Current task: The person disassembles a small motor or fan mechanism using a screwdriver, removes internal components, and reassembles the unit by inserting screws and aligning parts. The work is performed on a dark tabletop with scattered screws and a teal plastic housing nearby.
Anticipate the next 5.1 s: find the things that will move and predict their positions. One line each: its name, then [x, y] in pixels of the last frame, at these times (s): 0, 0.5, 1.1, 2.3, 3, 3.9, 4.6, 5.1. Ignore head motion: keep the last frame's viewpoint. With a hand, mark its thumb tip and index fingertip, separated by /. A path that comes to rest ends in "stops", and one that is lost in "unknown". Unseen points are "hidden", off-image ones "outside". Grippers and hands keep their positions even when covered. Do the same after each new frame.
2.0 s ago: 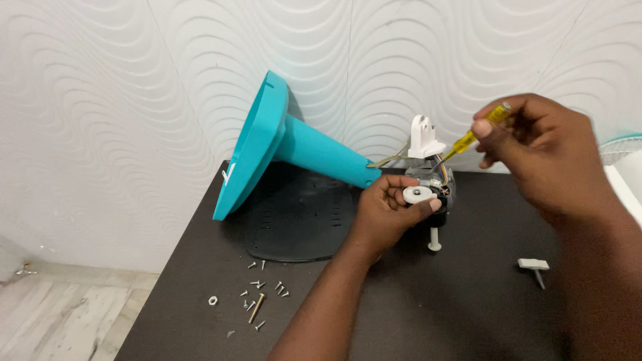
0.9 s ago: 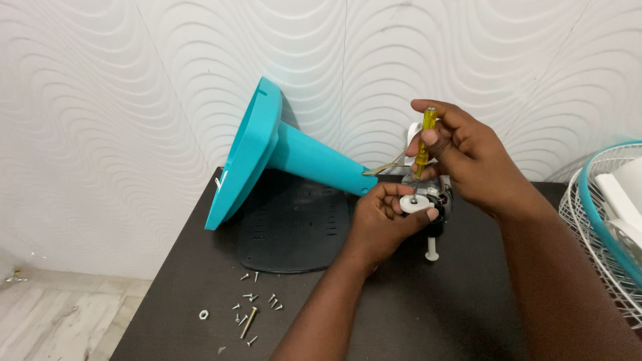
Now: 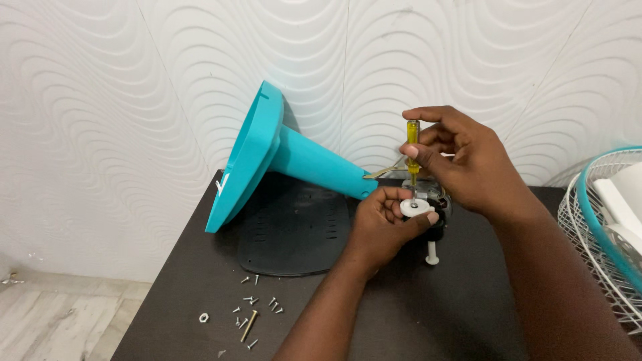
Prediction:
right hand: [404, 153]/[403, 116] [408, 153]/[408, 120] [401, 156]/[407, 118] [397, 167]/[400, 117] [410, 153]/[408, 117] [405, 168]/[407, 124] [416, 150]/[408, 118] [405, 164]/[406, 117]

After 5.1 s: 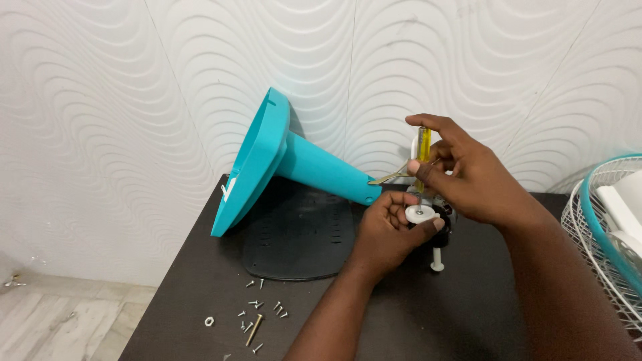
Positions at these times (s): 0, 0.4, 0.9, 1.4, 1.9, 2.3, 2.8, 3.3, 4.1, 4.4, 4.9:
left hand: [437, 222]/[420, 203] [439, 221]/[421, 207] [437, 223]/[422, 204] [436, 221]/[420, 210] [438, 223]/[425, 207] [438, 223]/[429, 208] [441, 224]/[424, 216] [441, 227]/[421, 219] [441, 225]/[427, 215] stops
right hand: [410, 169]/[410, 123] [403, 182]/[415, 127] [422, 156]/[409, 129] [416, 187]/[410, 176] [415, 195]/[417, 161] [425, 189]/[419, 179] [417, 196]/[426, 192] [413, 198]/[432, 143] [418, 203]/[441, 117] [427, 173]/[433, 126] [407, 184]/[423, 127]

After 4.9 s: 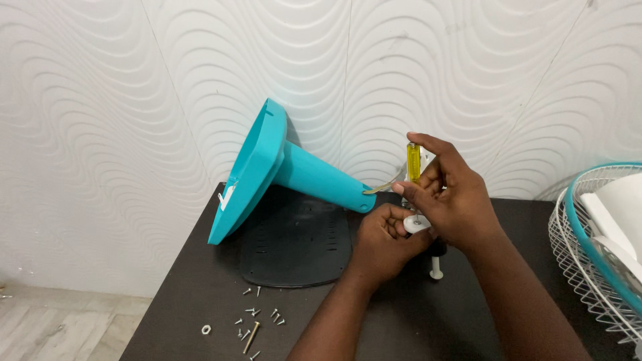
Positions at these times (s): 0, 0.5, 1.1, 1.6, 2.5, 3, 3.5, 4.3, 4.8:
yellow-handled screwdriver: [414, 175] [427, 173] [439, 167] [432, 171] [428, 166] [425, 170] [427, 176] [425, 171] [421, 172]
left hand: [431, 231]/[420, 221] [432, 233]/[420, 220] [425, 229]/[409, 213] stops
right hand: [396, 190]/[412, 136] [410, 184]/[432, 133] [422, 173]/[427, 157] [420, 182]/[417, 165] [416, 175]/[418, 175] [419, 179]/[409, 179] [406, 186]/[428, 186] [422, 180]/[410, 180] [417, 183]/[411, 184]

